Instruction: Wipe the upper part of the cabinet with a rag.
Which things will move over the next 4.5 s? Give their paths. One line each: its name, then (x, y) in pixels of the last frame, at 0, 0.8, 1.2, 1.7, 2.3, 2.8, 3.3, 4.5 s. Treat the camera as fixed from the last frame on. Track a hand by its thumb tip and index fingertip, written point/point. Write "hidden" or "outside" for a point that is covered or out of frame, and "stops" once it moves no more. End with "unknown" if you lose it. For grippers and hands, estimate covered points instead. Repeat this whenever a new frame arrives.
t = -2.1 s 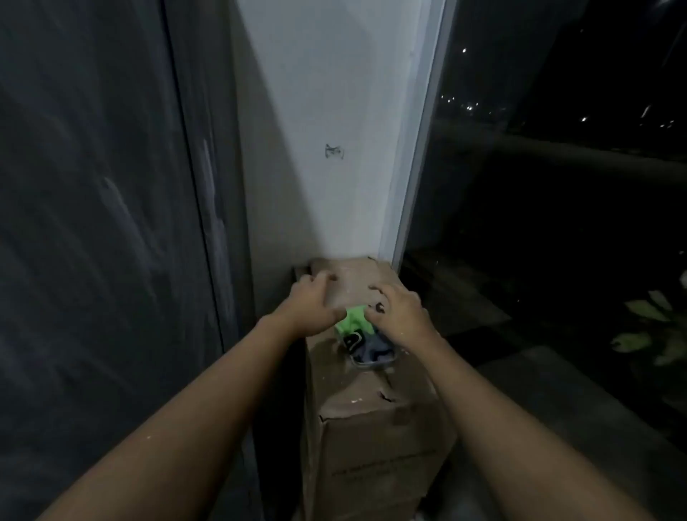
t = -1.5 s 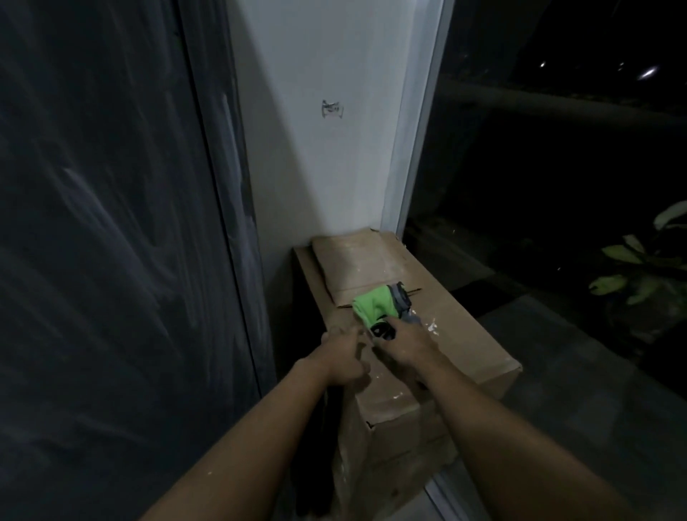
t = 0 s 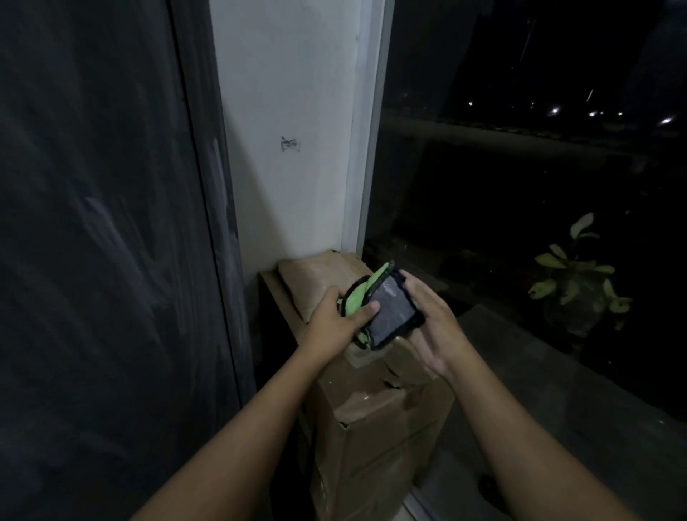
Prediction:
green and grey rag: (381, 307) (370, 339) (366, 327) (268, 189) hidden hidden hidden hidden
left hand: (383, 303)/(359, 301) (344, 338)/(310, 372) (334, 328)/(305, 290) (232, 186)/(218, 98) unknown
right hand: (402, 284)/(393, 276) (368, 296)/(367, 296) (343, 226)/(339, 228) (178, 111)/(243, 49) unknown

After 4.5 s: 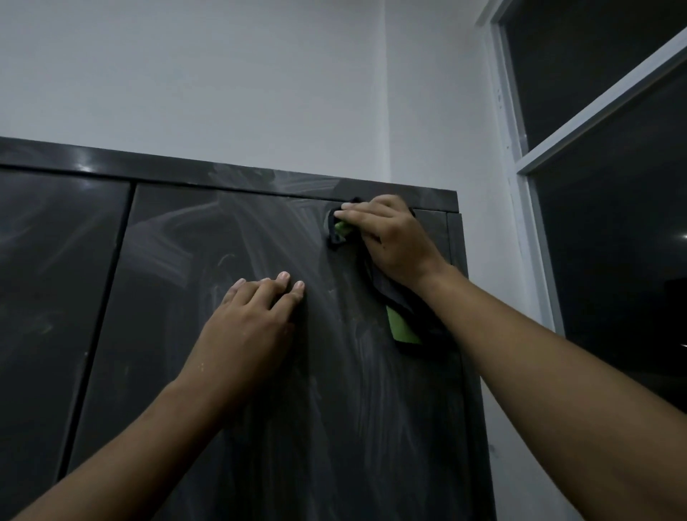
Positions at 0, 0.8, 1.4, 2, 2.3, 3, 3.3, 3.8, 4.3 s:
green and grey rag: (389, 279) (378, 260) (347, 264) (323, 258) (296, 263) (275, 257) (248, 235) (227, 238) (210, 269)
left hand: (280, 336)/(289, 288) (277, 351)/(288, 297) (276, 351)/(287, 298) (295, 312)/(307, 266) (274, 305)/(290, 293) (276, 213)/(257, 159) (244, 186)/(245, 146) (217, 196)/(229, 150) (212, 215)/(192, 196)
right hand: (364, 220)/(345, 208) (373, 203)/(352, 182) (336, 200)/(315, 184) (308, 196)/(292, 172) (268, 215)/(243, 189) (316, 233)/(287, 189) (322, 256)/(308, 214) (321, 257)/(310, 216) (316, 260)/(307, 217)

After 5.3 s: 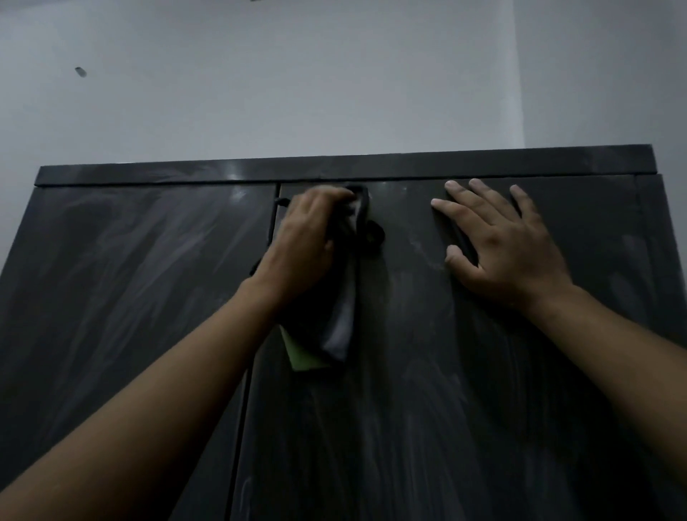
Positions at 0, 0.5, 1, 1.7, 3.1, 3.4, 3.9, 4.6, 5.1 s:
green and grey rag: (327, 281) (312, 311) (341, 267) (313, 239) (346, 346) (333, 302) (369, 349) (471, 321) (598, 339)
left hand: (322, 235)/(340, 198) (342, 258)/(332, 228) (367, 197)/(351, 174) (306, 182)/(313, 161) (395, 308)/(418, 286) (361, 230)/(372, 211) (425, 298)/(446, 282) (476, 223)/(482, 211) (485, 204)/(505, 189)
right hand: (450, 246)/(439, 200) (449, 247)/(440, 200) (448, 248)/(439, 201) (450, 247)/(439, 199) (466, 237)/(455, 199) (466, 237)/(455, 200) (481, 235)/(453, 199) (453, 317)/(467, 215) (606, 313)/(554, 291)

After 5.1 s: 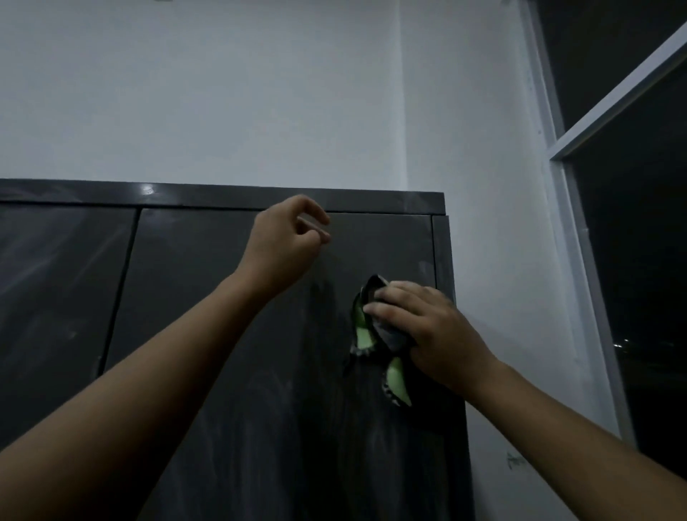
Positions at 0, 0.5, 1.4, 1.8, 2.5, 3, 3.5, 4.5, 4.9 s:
green and grey rag: (395, 344) (442, 298) (422, 317) (397, 251) (383, 274) (339, 283) (299, 330) (265, 429) (235, 368)
left hand: (311, 238)/(325, 226) (321, 278)/(330, 259) (321, 288)/(333, 268) (323, 285)/(334, 266) (312, 281)/(328, 263) (196, 287)/(180, 252) (190, 293)/(182, 249) (184, 300)/(181, 257) (168, 308)/(177, 260)
right hand: (400, 324)/(371, 307) (455, 277)/(421, 257) (397, 296)/(389, 276) (375, 223)/(377, 195) (364, 254)/(359, 224) (318, 255)/(313, 229) (269, 322)/(250, 313) (240, 422)/(211, 407) (209, 344)/(199, 317)

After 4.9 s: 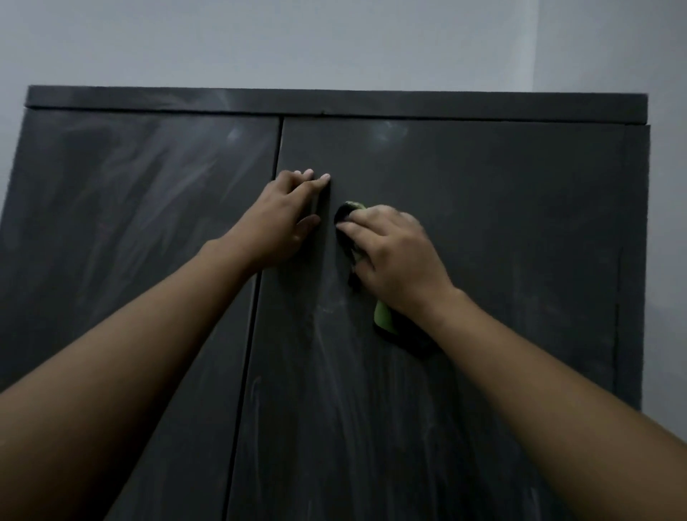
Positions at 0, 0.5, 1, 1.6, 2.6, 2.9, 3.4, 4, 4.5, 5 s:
green and grey rag: (381, 281) (361, 308) (310, 380) (309, 404) (291, 492) (321, 490) (435, 354) (407, 372) (387, 369) (376, 356)
left hand: (315, 220)/(322, 172) (295, 235)/(317, 187) (283, 243)/(314, 192) (283, 248)/(319, 201) (292, 286)/(309, 236) (292, 289)/(309, 238) (313, 285)/(315, 235) (321, 289)/(316, 240) (317, 294)/(315, 246) (314, 294)/(315, 247)
right hand: (359, 256)/(345, 230) (332, 280)/(312, 267) (272, 371)/(247, 365) (276, 394)/(253, 390) (292, 514)/(259, 488) (294, 471)/(279, 463) (412, 325)/(391, 296) (379, 340)/(359, 322) (359, 336)/(339, 317) (352, 319)/(337, 302)

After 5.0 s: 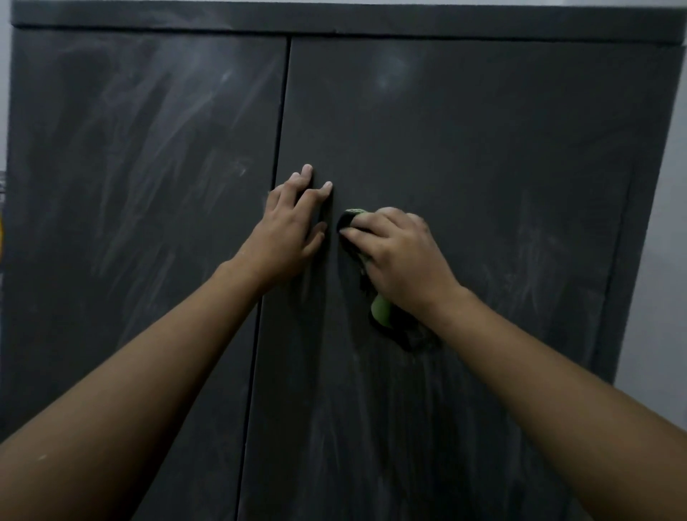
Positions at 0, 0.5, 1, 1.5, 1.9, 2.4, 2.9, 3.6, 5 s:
green and grey rag: (384, 284) (439, 305) (455, 378) (420, 340) (564, 258) (556, 299) (589, 259) (510, 300) (573, 257)
left hand: (326, 226)/(326, 180) (345, 232)/(341, 181) (358, 229)/(374, 185) (353, 235)/(374, 181) (427, 231)/(447, 192) (451, 227)/(469, 204) (449, 230)/(468, 202) (449, 231)/(465, 206) (447, 226)/(457, 207)
right hand: (363, 250)/(348, 234) (419, 272)/(396, 262) (426, 367)/(397, 362) (395, 320)/(368, 303) (567, 214)/(544, 185) (527, 264)/(499, 247) (585, 218)/(560, 186) (488, 263)/(469, 241) (599, 192)/(579, 178)

